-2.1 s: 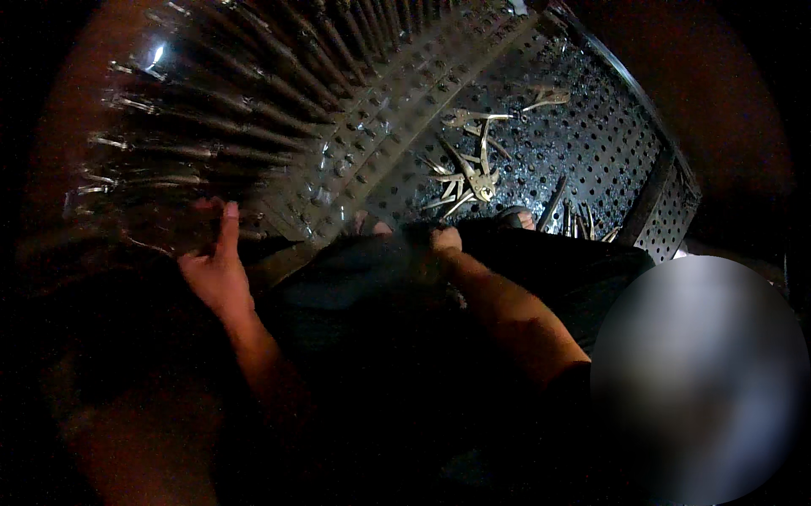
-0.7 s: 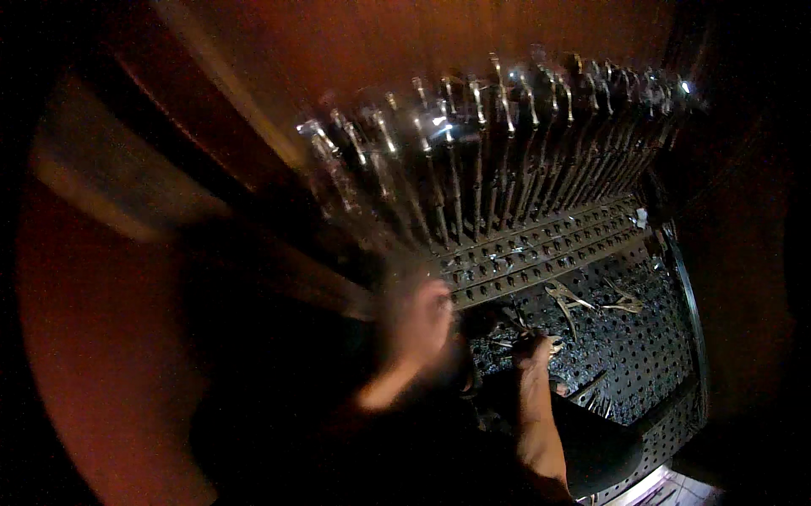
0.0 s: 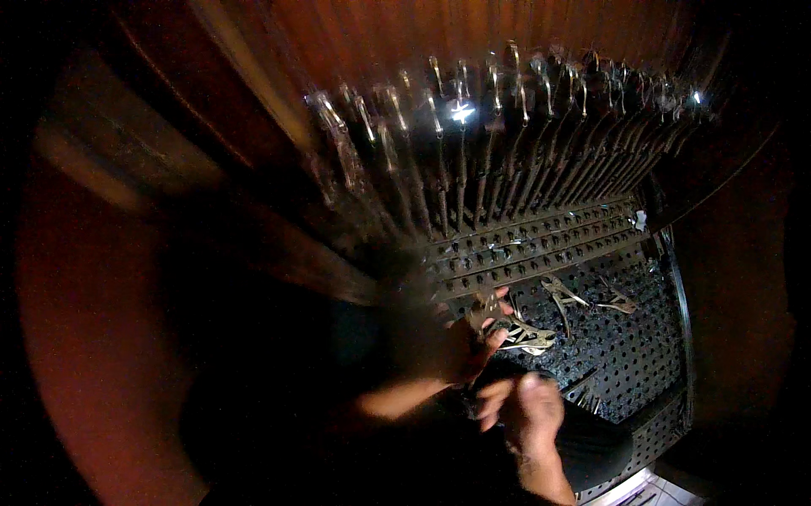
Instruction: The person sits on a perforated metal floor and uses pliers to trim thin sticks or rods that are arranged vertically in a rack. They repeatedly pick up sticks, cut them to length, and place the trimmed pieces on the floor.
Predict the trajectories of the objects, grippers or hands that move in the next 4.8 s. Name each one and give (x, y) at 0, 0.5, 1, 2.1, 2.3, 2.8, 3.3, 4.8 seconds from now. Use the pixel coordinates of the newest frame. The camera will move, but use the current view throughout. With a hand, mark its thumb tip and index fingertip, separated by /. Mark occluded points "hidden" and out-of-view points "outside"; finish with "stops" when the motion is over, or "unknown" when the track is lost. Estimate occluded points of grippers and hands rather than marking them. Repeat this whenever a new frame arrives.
silver locking pliers with ring screw: (485, 316) (508, 291) (468, 279) (463, 278) (468, 292) (474, 294) (488, 301) (443, 293)
left hand: (500, 332)/(505, 306) (511, 320)/(527, 305) (480, 285)/(498, 298) (485, 296)/(472, 322) (498, 315)/(481, 330) (487, 330)/(485, 339) (500, 347)/(487, 351) (463, 308)/(475, 308)
right hand: (528, 373)/(486, 393) (542, 354)/(528, 373) (570, 346)/(503, 343) (459, 364)/(460, 360) (470, 359)/(467, 353) (496, 361)/(497, 374) (473, 374)/(481, 381) (497, 370)/(505, 369)

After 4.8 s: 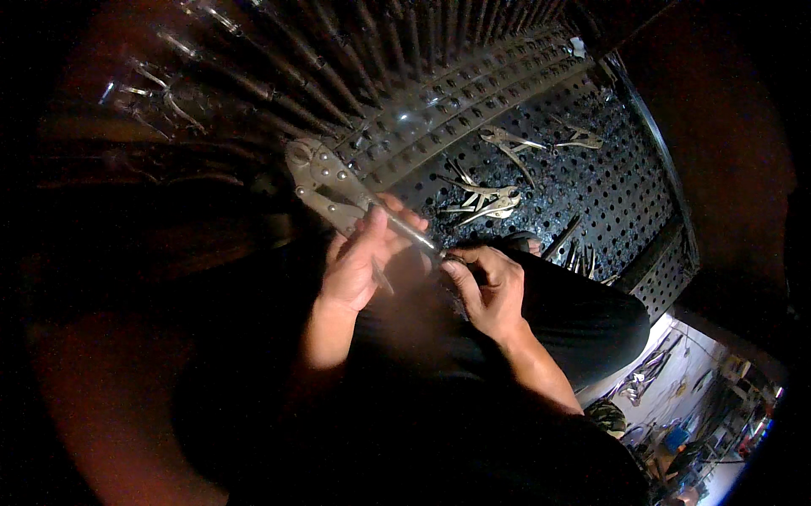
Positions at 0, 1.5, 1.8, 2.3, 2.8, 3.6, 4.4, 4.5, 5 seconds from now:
silver locking pliers with ring screw: (348, 202) (323, 195) (321, 196) (325, 198) (344, 214) (380, 239) (400, 250) (396, 242) (388, 213)
silver locking pliers: (492, 204) (492, 204) (492, 204) (492, 204) (483, 197) (456, 198) (431, 211) (423, 219) (485, 198)
left hand: (375, 211)/(394, 202) (348, 202)/(363, 192) (346, 202)/(360, 193) (358, 217)/(367, 203) (365, 232)/(369, 208) (391, 270)/(406, 225) (414, 284)/(414, 267) (410, 276)/(409, 253) (391, 226)/(402, 212)
right hand: (450, 264)/(460, 259) (418, 247)/(421, 247) (415, 247)/(421, 253) (489, 173)/(495, 172) (497, 201)/(494, 188) (480, 248)/(459, 229) (498, 232)/(469, 196) (502, 229)/(462, 187) (501, 215)/(513, 204)

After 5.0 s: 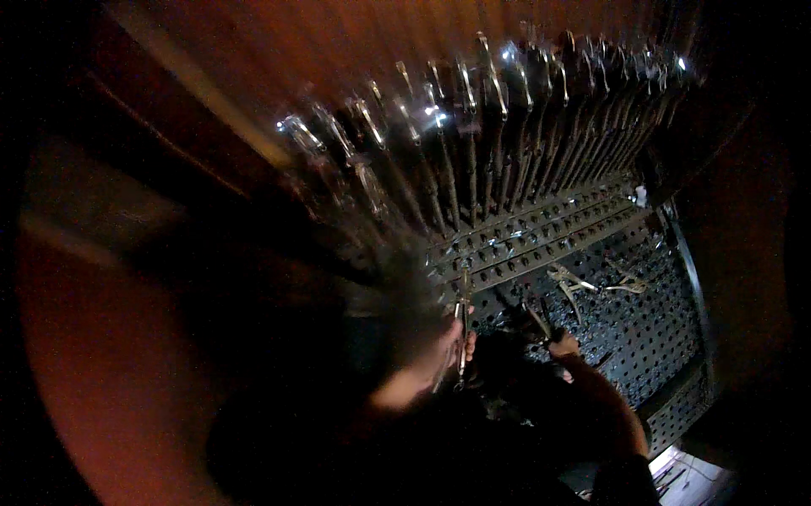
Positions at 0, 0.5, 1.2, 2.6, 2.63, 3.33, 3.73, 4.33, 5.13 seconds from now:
silver locking pliers with ring screw: (461, 319) (453, 298) (461, 239) (442, 212) (443, 211) (426, 214) stops
left hand: (463, 330)/(471, 321) (468, 315)/(456, 284) (455, 253)/(434, 215) (383, 130)/(378, 122) (383, 131)/(378, 123) (391, 151)/(392, 143) (397, 154)/(397, 147) (401, 160)/(403, 154) (400, 160)/(404, 154)
right hand: (542, 342)/(553, 335) (498, 284)/(491, 274) (465, 311)/(465, 259) (429, 259)/(439, 230) (429, 259)/(440, 229) (418, 263)/(430, 226) (418, 265)/(429, 228) (415, 264)/(433, 228) (416, 261)/(431, 210)

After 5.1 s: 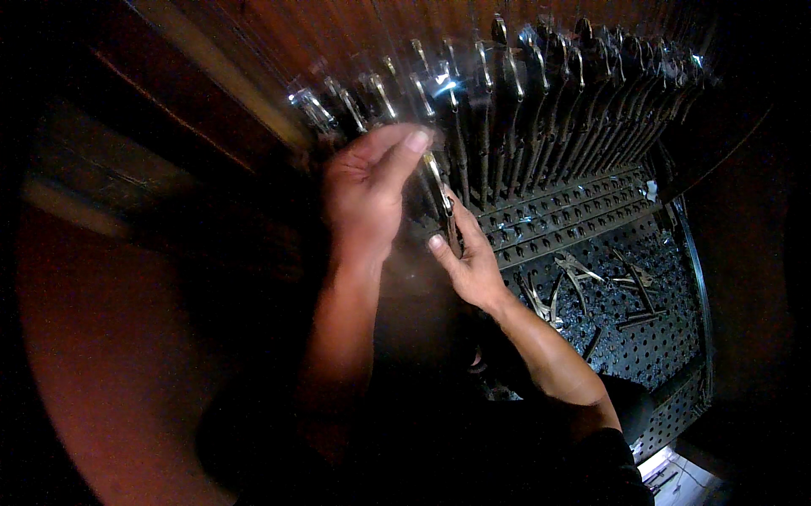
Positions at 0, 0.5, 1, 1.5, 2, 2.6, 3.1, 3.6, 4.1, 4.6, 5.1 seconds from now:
silver locking pliers with ring screw: (445, 200) (445, 205) (446, 197) (439, 198) (408, 194) (375, 162) (357, 130) hidden hidden hidden hidden
left hand: (420, 136)/(424, 130) (423, 142)/(425, 134) (468, 237)/(436, 197) (458, 226)/(438, 196) (443, 213)/(428, 195) (421, 192)/(404, 163) (412, 196)/(390, 175) (429, 246)/(419, 221) (450, 274)/(447, 253) (472, 305)/(470, 283) (468, 319)/(464, 301)
right hand: (431, 242)/(448, 190) (426, 239)/(441, 198) (438, 241)/(440, 199) (425, 239)/(434, 203) (415, 234)/(432, 212) (480, 331)/(483, 337) (482, 340)/(488, 338) (502, 319)/(504, 316) (492, 334)/(494, 325) (497, 325)/(497, 319) (576, 300)/(594, 294)

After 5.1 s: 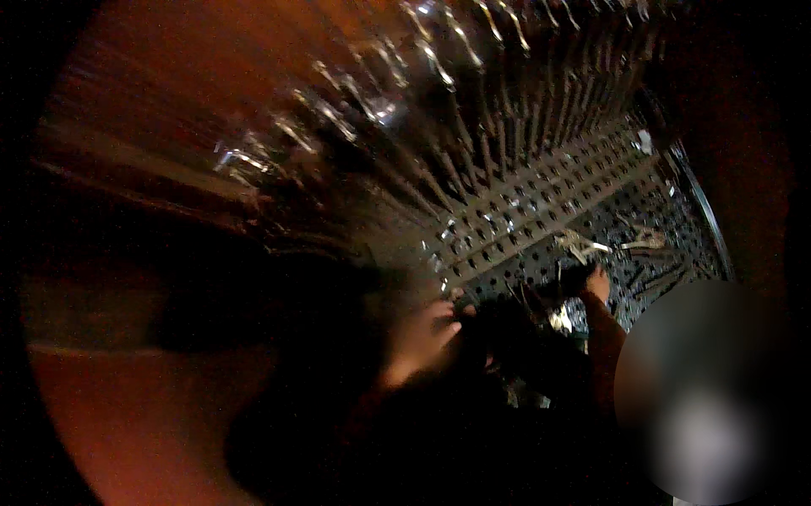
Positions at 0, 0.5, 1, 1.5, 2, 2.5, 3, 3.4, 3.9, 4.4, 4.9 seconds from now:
large silver curved-jaw locking pliers: (579, 248) (567, 260) (512, 320) (469, 300) (465, 344) (433, 333) (447, 328) (442, 306) (446, 303) (435, 319) (367, 350)
left hand: (459, 327)/(452, 308) (472, 330)/(465, 307) (528, 305)/(514, 279) (458, 284)/(489, 260) (487, 312)/(505, 281) (484, 299)/(487, 318) (489, 329)/(492, 310) (468, 313)/(473, 291) (464, 309)/(468, 290) (475, 322)/(490, 300) (473, 311)/(493, 331)
right hand: (582, 273)/(601, 263) (576, 276)/(580, 267) (515, 338)/(513, 337) (595, 356)/(568, 349) (531, 358)/(530, 358) (495, 375)/(500, 378) (511, 363)/(511, 369) (522, 356)/(500, 345) (522, 347)/(510, 370) (508, 359)/(510, 358) (511, 364)/(507, 363)

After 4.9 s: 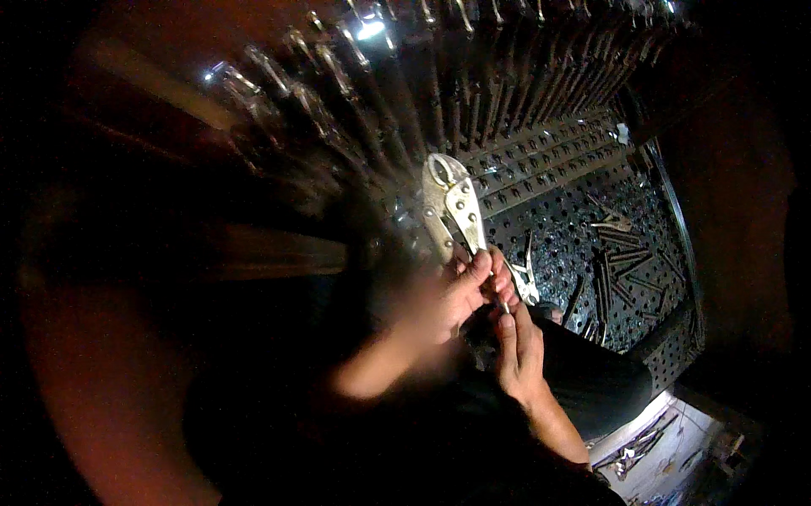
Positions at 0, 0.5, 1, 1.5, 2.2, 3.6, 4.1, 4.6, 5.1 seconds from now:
large silver curved-jaw locking pliers: (459, 221) (463, 235) (456, 236) (447, 251) (469, 260) (412, 238) (395, 218) (469, 257) (460, 265)
left hand: (481, 250)/(497, 275) (492, 273)/(494, 285) (479, 264)/(498, 265) (477, 268)/(482, 286) (479, 302)/(479, 291) (410, 252)/(423, 242) (408, 231)/(418, 220) (417, 260)/(453, 258) (433, 275)/(442, 254)
right hand: (508, 315)/(500, 317) (497, 331)/(496, 320) (498, 321)/(507, 321) (493, 328)/(485, 335) (489, 341)/(495, 350) (625, 422)/(594, 427) (570, 344)/(562, 349) (456, 390)/(484, 360) (498, 341)/(524, 306)

